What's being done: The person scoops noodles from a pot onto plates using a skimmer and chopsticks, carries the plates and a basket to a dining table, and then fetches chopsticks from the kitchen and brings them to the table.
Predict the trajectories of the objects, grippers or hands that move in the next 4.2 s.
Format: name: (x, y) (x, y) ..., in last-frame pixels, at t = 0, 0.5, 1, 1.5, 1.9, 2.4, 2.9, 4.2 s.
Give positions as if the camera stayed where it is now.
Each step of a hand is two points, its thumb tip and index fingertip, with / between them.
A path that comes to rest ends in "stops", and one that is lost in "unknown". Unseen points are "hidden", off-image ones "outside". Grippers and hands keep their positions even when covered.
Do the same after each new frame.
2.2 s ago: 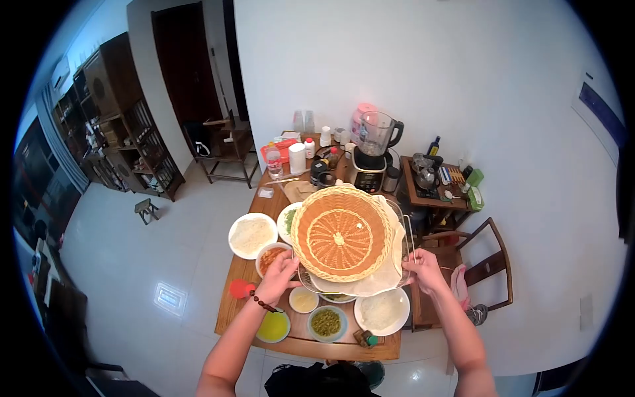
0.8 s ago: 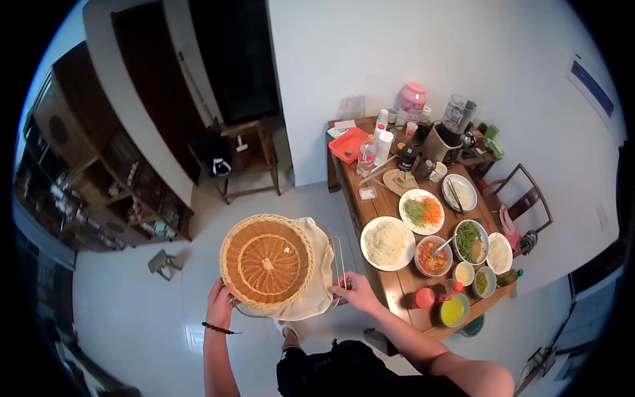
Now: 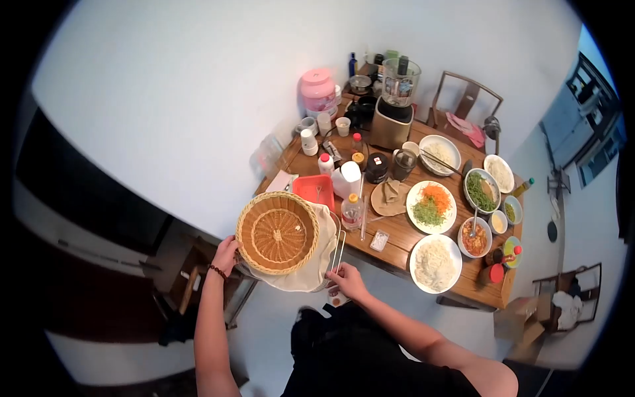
round wicker basket: (277, 233) (297, 187) (302, 183) (301, 183) (301, 183) (301, 183) hidden hidden
wire rack with white cloth: (316, 263) (308, 229) (307, 223) (304, 222) (304, 222) hidden hidden hidden
left hand: (241, 242)/(244, 236) (269, 181)/(271, 178) (279, 174)/(277, 166) (289, 197)/(289, 188) (389, 340)/(392, 330) (494, 361)/(495, 353) (558, 307)/(556, 300) (574, 153)/(570, 149)
right hand: (328, 272)/(332, 274) (308, 235)/(312, 241) (313, 230)/(316, 236) (333, 272)/(331, 277) (396, 355)/(393, 355) (505, 366)/(504, 364) (556, 332)/(555, 332) (585, 165)/(584, 164)

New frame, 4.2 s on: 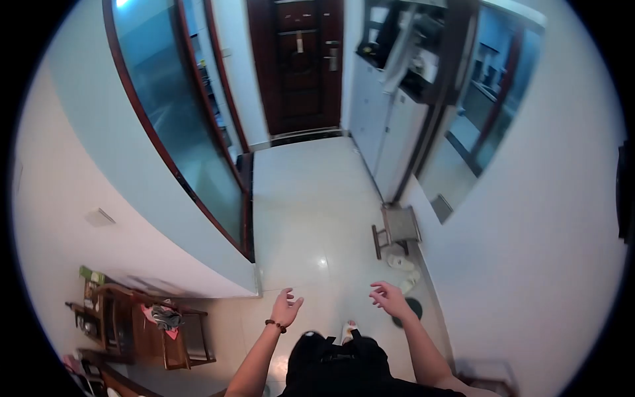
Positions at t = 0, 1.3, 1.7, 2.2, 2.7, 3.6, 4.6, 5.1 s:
left hand: (301, 302)/(289, 291) (241, 105)/(237, 111) (221, 91)/(218, 95) (179, 105)/(178, 109) (134, 123)/(133, 127) (84, 130)/(82, 133) (73, 133)/(72, 134) (73, 126)/(72, 128)
right hand: (372, 297)/(372, 289) (252, 83)/(251, 84) (229, 82)/(229, 83) (179, 94)/(179, 96) (133, 102)/(133, 104) (74, 133)/(72, 134) (74, 133)/(74, 133) (71, 119)/(70, 120)

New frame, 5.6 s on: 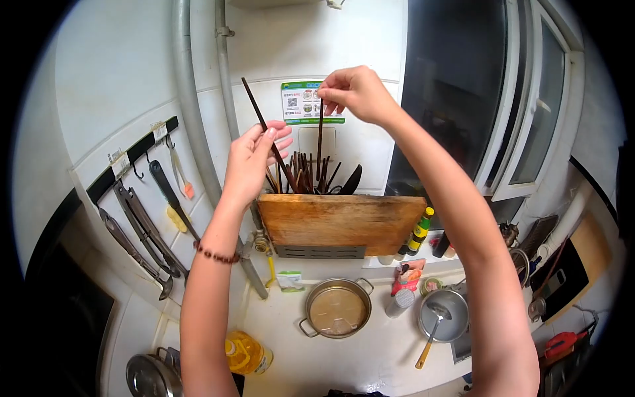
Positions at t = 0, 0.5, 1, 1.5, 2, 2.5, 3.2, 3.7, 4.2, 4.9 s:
pair of dark wooden chopsticks: (269, 134) (277, 192) (273, 220) (272, 243) (270, 269) (386, 379) (450, 353) (438, 370) outside hidden
left hand: (272, 128)/(284, 126) (279, 189)/(291, 185) (277, 223)/(289, 218) unknown
right hand: (322, 92)/(322, 96) (321, 159)/(322, 156) (329, 152)/(330, 150) (336, 163)/(333, 159) (380, 100)/(380, 101) (395, 352)/(394, 351) (453, 345)/(450, 351) (437, 380)/(436, 383) outside unknown

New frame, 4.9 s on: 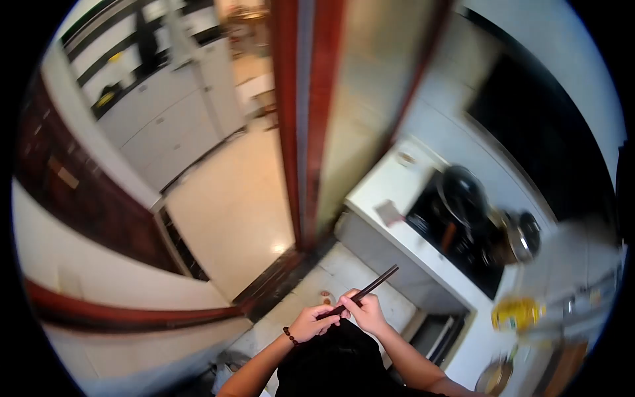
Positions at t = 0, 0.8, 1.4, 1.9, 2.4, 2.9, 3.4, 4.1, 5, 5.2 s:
pair of dark wooden chopsticks: (359, 294) (117, 212) (76, 225) (96, 171) (208, 80) (266, 61) (334, 39) (391, 40) (451, 55) (459, 59)
left hand: (335, 316)/(340, 318) (87, 267)/(69, 280) (79, 266)/(59, 273) (102, 183)/(94, 191) (202, 92)/(205, 95) (258, 65)/(255, 68) (323, 41)/(321, 42) (384, 39)/(383, 41) (443, 51)/(443, 53) (451, 55)/(452, 57)
right hand: (342, 300)/(341, 306) (115, 227)/(123, 231) (76, 231)/(84, 235) (95, 175)/(97, 184) (201, 79)/(200, 83) outside outside (396, 34)/(397, 35) (448, 51)/(446, 53) (456, 55)/(454, 57)

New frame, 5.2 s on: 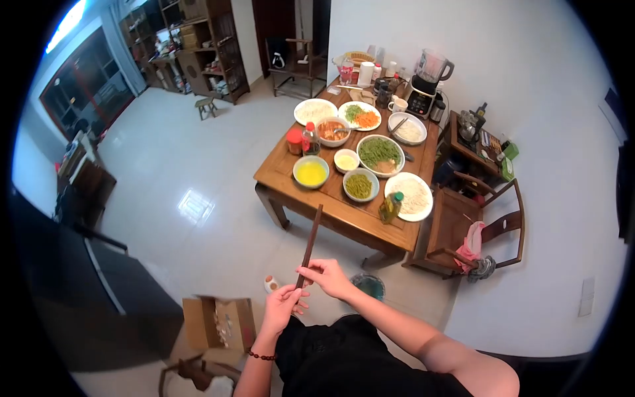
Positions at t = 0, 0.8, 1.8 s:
pair of dark wooden chopsticks: (309, 252) (284, 100) (327, 121)
left hand: (299, 291)/(305, 287) (264, 113)/(266, 118) (312, 125)/(311, 130)
right hand: (302, 271)/(301, 275) (264, 115)/(270, 117) (275, 114)/(282, 115)

